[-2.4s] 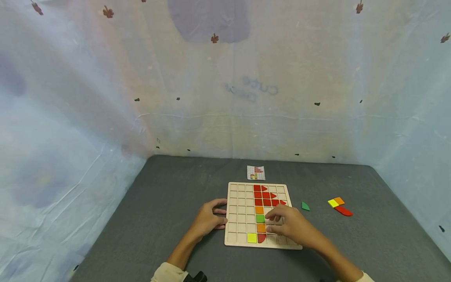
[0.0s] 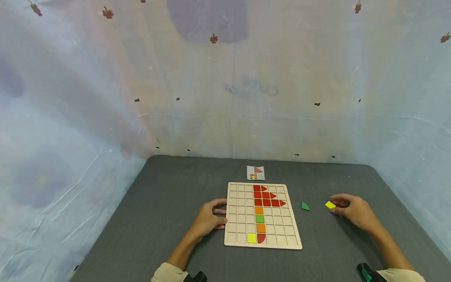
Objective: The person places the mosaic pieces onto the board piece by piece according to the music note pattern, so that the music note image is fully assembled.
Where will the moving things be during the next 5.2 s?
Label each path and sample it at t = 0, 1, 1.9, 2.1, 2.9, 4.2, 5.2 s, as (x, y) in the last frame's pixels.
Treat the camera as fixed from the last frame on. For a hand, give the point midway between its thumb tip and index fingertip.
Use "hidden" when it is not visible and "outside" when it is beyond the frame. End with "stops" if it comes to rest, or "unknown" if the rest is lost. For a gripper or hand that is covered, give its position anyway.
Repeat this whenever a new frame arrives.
yellow square mosaic tile: (330, 205) (330, 205) (306, 204) (298, 206) (268, 218) (254, 225) (251, 228)
right hand: (329, 206) (329, 208) (305, 208) (296, 209) (266, 220) (252, 228) (248, 229)

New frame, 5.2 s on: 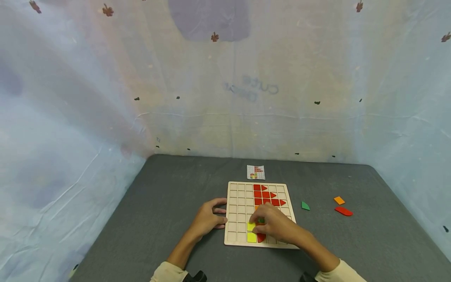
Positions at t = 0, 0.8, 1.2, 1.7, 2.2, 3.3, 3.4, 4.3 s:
orange square mosaic tile: (339, 201) (339, 201) (339, 201) (339, 201) hidden (340, 200) (340, 200) (315, 200)
right hand: (248, 229) (269, 214) (292, 202) (319, 195) (333, 197) (341, 201) (340, 202) (314, 204)

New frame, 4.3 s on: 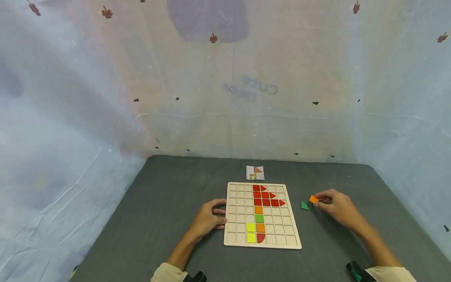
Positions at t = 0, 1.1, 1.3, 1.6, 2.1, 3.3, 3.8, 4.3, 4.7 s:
orange square mosaic tile: (314, 200) (264, 216) (257, 219) (250, 222) (244, 225) stops
right hand: (313, 204) (262, 218) (255, 222) (247, 225) (241, 227) (240, 229) (243, 225) (258, 217) (277, 210)

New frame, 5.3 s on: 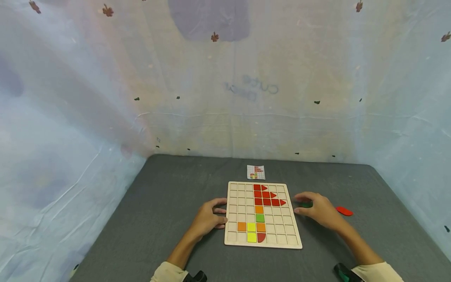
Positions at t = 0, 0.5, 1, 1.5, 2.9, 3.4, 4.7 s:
green quarter-circle mosaic tile: (306, 207) (306, 207) (308, 212) (308, 213) (277, 219) (260, 225) (243, 234)
right hand: (292, 206) (299, 208) (304, 212) (306, 216) (274, 223) (258, 229) (241, 237)

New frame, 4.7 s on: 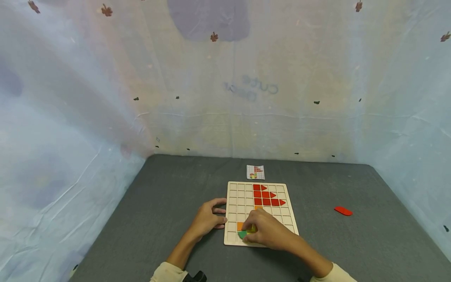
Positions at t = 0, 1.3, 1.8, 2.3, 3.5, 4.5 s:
right hand: (241, 238) (243, 234) (261, 221) (290, 213) (342, 209) (345, 215)

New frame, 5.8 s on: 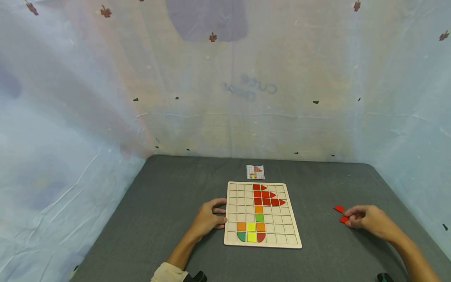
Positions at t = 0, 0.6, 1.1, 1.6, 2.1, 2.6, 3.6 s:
red triangle mosaic tile: (345, 220) (343, 220) (332, 216) (311, 212) (288, 210) (273, 211) (253, 214)
right hand: (344, 221) (341, 221) (331, 219) (308, 216) (285, 214) (271, 216) (251, 219)

